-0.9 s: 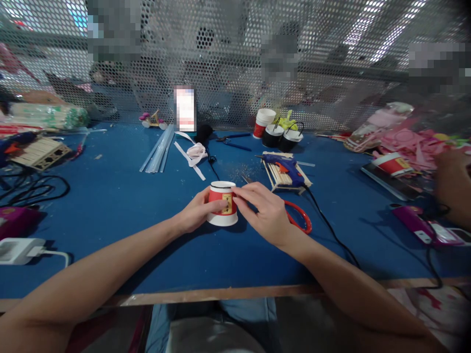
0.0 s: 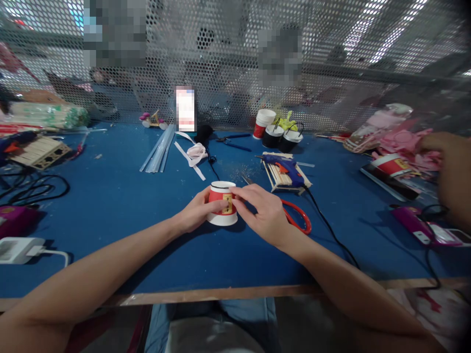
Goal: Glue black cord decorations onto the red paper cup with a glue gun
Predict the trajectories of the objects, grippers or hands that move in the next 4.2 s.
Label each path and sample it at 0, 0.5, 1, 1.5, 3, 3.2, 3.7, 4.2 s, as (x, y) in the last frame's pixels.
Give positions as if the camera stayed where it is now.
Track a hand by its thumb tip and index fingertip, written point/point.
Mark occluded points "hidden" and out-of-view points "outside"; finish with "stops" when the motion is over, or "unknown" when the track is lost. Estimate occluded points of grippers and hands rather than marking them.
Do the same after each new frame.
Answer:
left hand: (229, 202)/(229, 192) (229, 203)/(230, 189) (228, 203)/(230, 192) (227, 204)/(231, 193) (227, 209)/(226, 179) (227, 209)/(226, 180) (227, 203)/(223, 175) (224, 204)/(223, 172)
right hand: (238, 202)/(228, 191) (238, 202)/(226, 192) (247, 188)/(256, 187) (257, 175)/(254, 185) (237, 196)/(232, 187) (239, 197)/(238, 198) (235, 199)/(236, 193) (293, 155)/(291, 168)

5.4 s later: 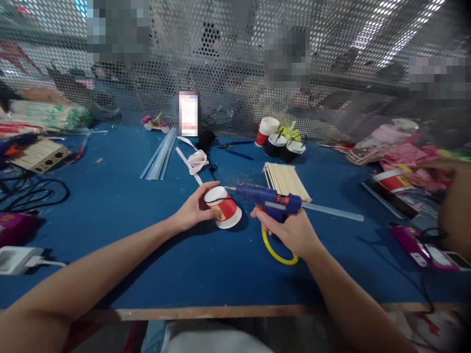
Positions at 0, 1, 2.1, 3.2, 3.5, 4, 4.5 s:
blue glue gun: (271, 201) (264, 210) (266, 208) (265, 210) (265, 210) (265, 205) (291, 177)
right hand: (255, 212)/(252, 215) (256, 215)/(253, 217) (261, 218)/(253, 216) (258, 223)/(251, 220) (260, 224)/(253, 221) (260, 217)/(252, 213) (283, 185)/(283, 187)

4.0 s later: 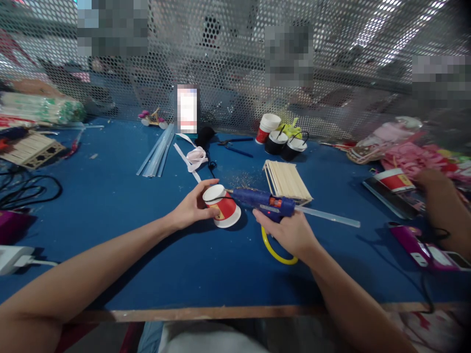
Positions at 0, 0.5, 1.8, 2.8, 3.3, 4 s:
red paper cup: (222, 206) (221, 207) (218, 218) (220, 223) stops
blue glue gun: (266, 204) (293, 174) (294, 188) stops
black cord: (223, 198) (223, 198) (231, 209) (235, 209) (235, 210) (233, 212)
left hand: (221, 212)/(219, 182) (221, 214)/(218, 183) (218, 223)/(223, 190) (220, 230)/(227, 192) stops
right hand: (260, 216)/(251, 212) (285, 183)/(284, 185) (237, 216)/(239, 220) (241, 213)/(241, 215) (240, 214)/(238, 212) (240, 215)/(232, 214)

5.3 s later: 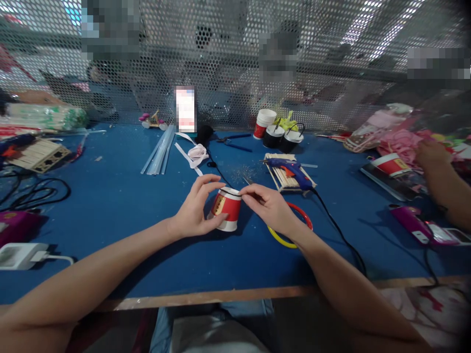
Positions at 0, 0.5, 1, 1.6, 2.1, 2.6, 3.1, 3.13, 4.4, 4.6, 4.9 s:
left hand: (225, 214)/(226, 186) (225, 213)/(226, 193) (224, 213)/(225, 192) (223, 213)/(229, 195) (223, 213)/(230, 197) (224, 214)/(224, 189) (224, 214)/(224, 191) (224, 214)/(224, 191) (216, 192)/(209, 186) (212, 179)/(208, 186) (225, 185)/(225, 177)

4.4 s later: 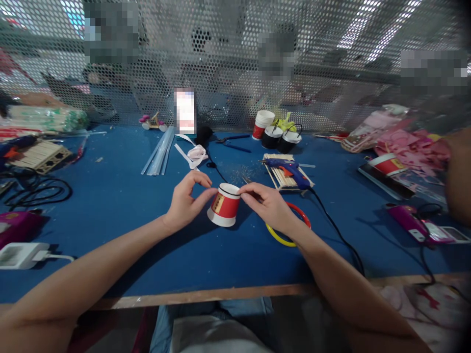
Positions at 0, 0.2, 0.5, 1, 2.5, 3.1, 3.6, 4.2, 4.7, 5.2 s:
red paper cup: (225, 205) (225, 205) (225, 205) (224, 206) (227, 211) (224, 211) (223, 214) (223, 215) (220, 211) (222, 210)
black cord: (238, 194) (237, 194) (237, 194) (236, 195) (237, 201) (232, 202) (229, 185) (227, 177) (223, 176) (222, 174)
left hand: (216, 192)/(209, 186) (211, 179)/(208, 185) (223, 185)/(224, 177) (211, 174)/(218, 179) (232, 215)/(231, 182) (230, 219)/(229, 181) (208, 191)/(216, 184) (207, 138)/(211, 141) (195, 123)/(200, 124) (210, 136)/(213, 132)
right hand: (244, 194)/(237, 195) (243, 195)/(237, 195) (243, 194)/(237, 195) (243, 195)/(237, 196) (242, 201)/(237, 202) (239, 202)/(233, 203) (237, 207)/(233, 209) (237, 209)/(231, 212) (236, 208)/(230, 212) (237, 172)/(236, 170)

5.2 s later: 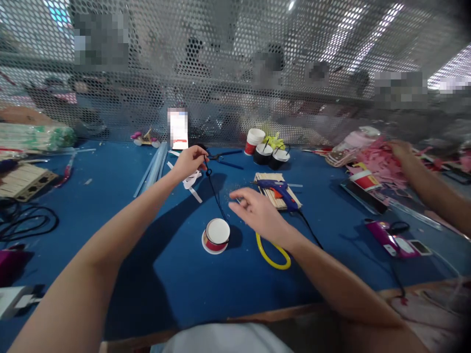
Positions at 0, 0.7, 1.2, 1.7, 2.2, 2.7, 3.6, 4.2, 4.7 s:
black cord: (216, 196) (223, 199) (225, 201) (220, 193) stops
left hand: (204, 159)/(207, 156) (191, 152)/(190, 155) (218, 189)/(222, 176) (219, 195)/(221, 193) (223, 195)/(223, 192) (221, 191)/(220, 190) (221, 194)/(220, 195) (220, 191)/(223, 192) (217, 193)/(219, 195)
right hand: (230, 203)/(229, 198) (222, 178)/(218, 183) (227, 183)/(220, 181) (229, 189)/(226, 190) (226, 191)/(227, 191) (229, 190)/(228, 188) (226, 194)/(221, 192) (226, 195)/(224, 195) (227, 193)/(228, 194)

